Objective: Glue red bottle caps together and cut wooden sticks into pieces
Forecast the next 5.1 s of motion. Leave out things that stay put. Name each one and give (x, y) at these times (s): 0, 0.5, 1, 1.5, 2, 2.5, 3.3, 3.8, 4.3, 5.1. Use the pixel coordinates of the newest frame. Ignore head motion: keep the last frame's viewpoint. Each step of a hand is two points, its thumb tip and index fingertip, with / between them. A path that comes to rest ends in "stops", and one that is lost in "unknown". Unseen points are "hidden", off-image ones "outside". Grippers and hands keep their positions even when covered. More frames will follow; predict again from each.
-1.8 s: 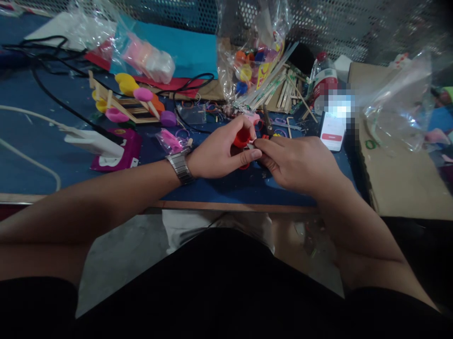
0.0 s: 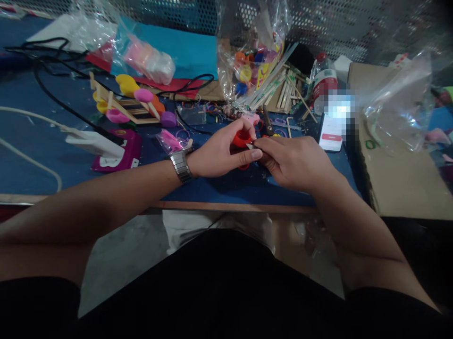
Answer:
red bottle cap: (241, 140) (243, 143) (244, 140) (244, 142) (236, 128) (247, 138) (251, 131) (244, 119) (252, 144) (256, 141)
utility knife: (258, 148) (258, 150) (257, 152) (256, 153) (266, 139) (270, 146) (280, 141) (290, 132) (283, 145) (289, 134)
left hand: (266, 159)/(254, 143) (264, 160)/(254, 143) (262, 161)/(254, 143) (258, 160)/(254, 144) (248, 137)/(247, 126) (258, 151)/(262, 123) (261, 144)/(258, 126) (251, 122)/(251, 125) (261, 138)/(245, 155) (261, 147)/(253, 151)
right hand: (261, 154)/(253, 147) (260, 154)/(253, 149) (260, 154)/(254, 148) (259, 156)/(254, 149) (257, 147)/(256, 135) (255, 147)/(249, 145) (260, 139)/(260, 141) (265, 135)/(261, 121) (259, 144)/(253, 140) (262, 137)/(257, 137)

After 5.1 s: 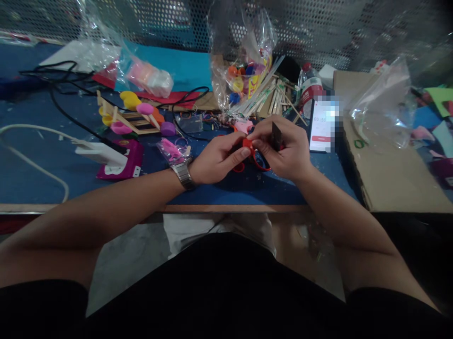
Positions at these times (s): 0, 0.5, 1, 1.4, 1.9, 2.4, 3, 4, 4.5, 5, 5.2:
red bottle cap: (248, 145) (239, 127) (236, 130) (236, 138) (237, 137) (237, 138) (236, 140) (235, 138) (234, 136) (228, 127) (229, 125)
utility knife: (277, 137) (268, 133) (254, 142) (252, 150) (251, 148) (251, 145) (251, 145) (249, 141) (248, 141) (256, 138) (256, 138)
left hand: (252, 150)/(246, 154) (241, 133)/(245, 124) (243, 142)/(245, 124) (247, 150)/(245, 132) (242, 140)/(247, 134) (243, 151)/(247, 131) (249, 157)/(249, 134) (251, 152)/(247, 134) (249, 149)/(246, 136) (236, 131)/(239, 125) (223, 113)/(234, 126)
right hand: (252, 141)/(249, 142) (258, 135)/(249, 131) (246, 147)/(244, 139) (242, 154)/(247, 150) (242, 152)/(246, 144) (242, 150)/(246, 143) (246, 150)/(243, 140) (248, 146)/(242, 136) (245, 147)/(241, 135) (249, 144)/(243, 129) (251, 145)/(242, 127)

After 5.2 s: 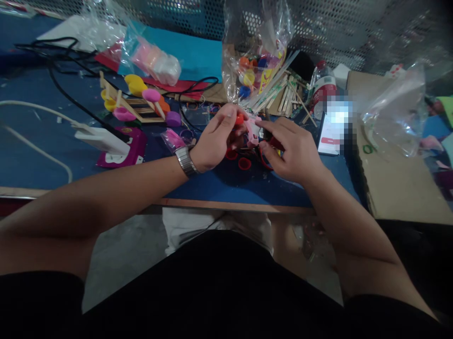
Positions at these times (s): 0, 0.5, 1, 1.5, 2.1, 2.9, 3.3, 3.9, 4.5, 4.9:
red bottle cap: (239, 120) (240, 126) (240, 130) (240, 131) (241, 138) (243, 143) (244, 143) (247, 145) (253, 136) (252, 136)
utility knife: (267, 136) (263, 143) (262, 145) (262, 145) (258, 148) (258, 150) (259, 151) (270, 146) (276, 143) (277, 141)
left hand: (236, 106)/(244, 120) (239, 108)/(251, 126) (257, 143)/(255, 130) (257, 149)/(254, 132) (260, 153)/(255, 138) (256, 157)/(254, 143) (257, 159)/(254, 144) unknown
right hand: (261, 142)/(252, 123) (259, 151)/(248, 132) (259, 152)/(247, 134) (259, 153)/(247, 135) (257, 156)/(247, 146) (256, 157)/(250, 154) (257, 158)/(251, 157) (255, 151)/(253, 142) (254, 150)/(260, 147) (253, 147)/(261, 146)

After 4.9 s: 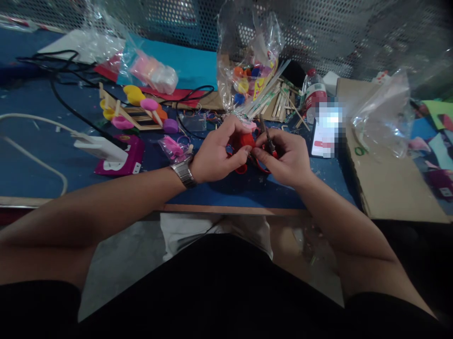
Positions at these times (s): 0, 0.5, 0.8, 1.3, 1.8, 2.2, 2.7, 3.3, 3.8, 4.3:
left hand: (251, 152)/(251, 137) (252, 149)/(250, 134) (251, 156)/(253, 139) (255, 163)/(252, 147) (253, 155)/(261, 139) (252, 149)/(257, 141) (255, 156)/(256, 141) (255, 158)/(258, 137) (256, 157)/(259, 143) (254, 155)/(257, 142)
right hand: (248, 152)/(256, 151) (252, 147)/(260, 155) (251, 149)/(261, 158) (250, 156)/(263, 162) (250, 157)/(266, 166) (258, 143)/(264, 155) (251, 157)/(266, 165) (254, 151)/(268, 162) (256, 156)/(267, 164) (253, 157)/(269, 165)

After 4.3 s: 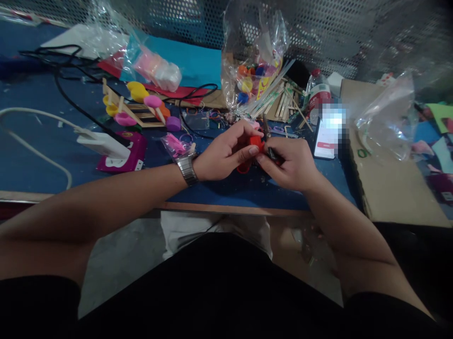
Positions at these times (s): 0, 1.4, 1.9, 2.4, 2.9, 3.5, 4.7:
utility knife: (273, 153) (278, 147) (278, 149) (280, 148) (289, 140) (289, 138) (279, 145)
left hand: (258, 155)/(260, 142) (261, 156)/(272, 140) (263, 164)/(277, 134) (261, 156)/(274, 130) (256, 151)/(259, 126) (261, 156)/(257, 136) (263, 155)/(256, 140)
right hand: (256, 157)/(272, 166) (259, 156)/(272, 165) (258, 154)/(273, 162) (259, 157)/(274, 165) (261, 137)/(277, 146) (261, 144)/(262, 142) (260, 145)/(263, 148)

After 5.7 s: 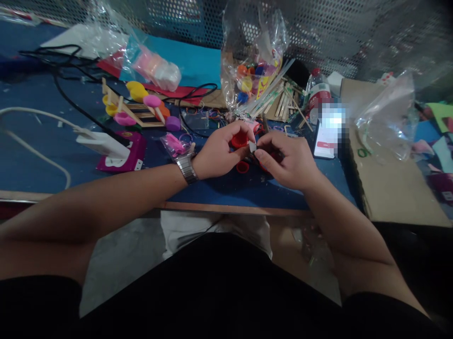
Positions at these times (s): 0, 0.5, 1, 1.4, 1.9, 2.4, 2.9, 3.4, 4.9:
red bottle cap: (239, 140) (240, 141) (246, 142) (245, 144) (245, 149) (250, 143) (245, 146) (245, 142) (235, 122)
utility knife: (263, 149) (256, 155) (260, 152) (263, 148) (262, 151) (262, 148) (259, 151) (267, 146) (266, 153)
left hand: (255, 147)/(251, 143) (246, 152)/(249, 142) (254, 163)/(257, 142) (260, 156)/(258, 144) (261, 167)/(256, 147) (260, 160)/(263, 141) (264, 164)/(255, 146) (265, 163)/(256, 140) (240, 126)/(245, 118)
right hand: (254, 153)/(256, 153) (247, 161)/(253, 164) (249, 157)/(255, 159) (254, 152)/(259, 157) (251, 155)/(262, 163) (253, 153)/(259, 158) (248, 160)/(256, 160) (257, 151)/(262, 156) (252, 158)/(253, 156)

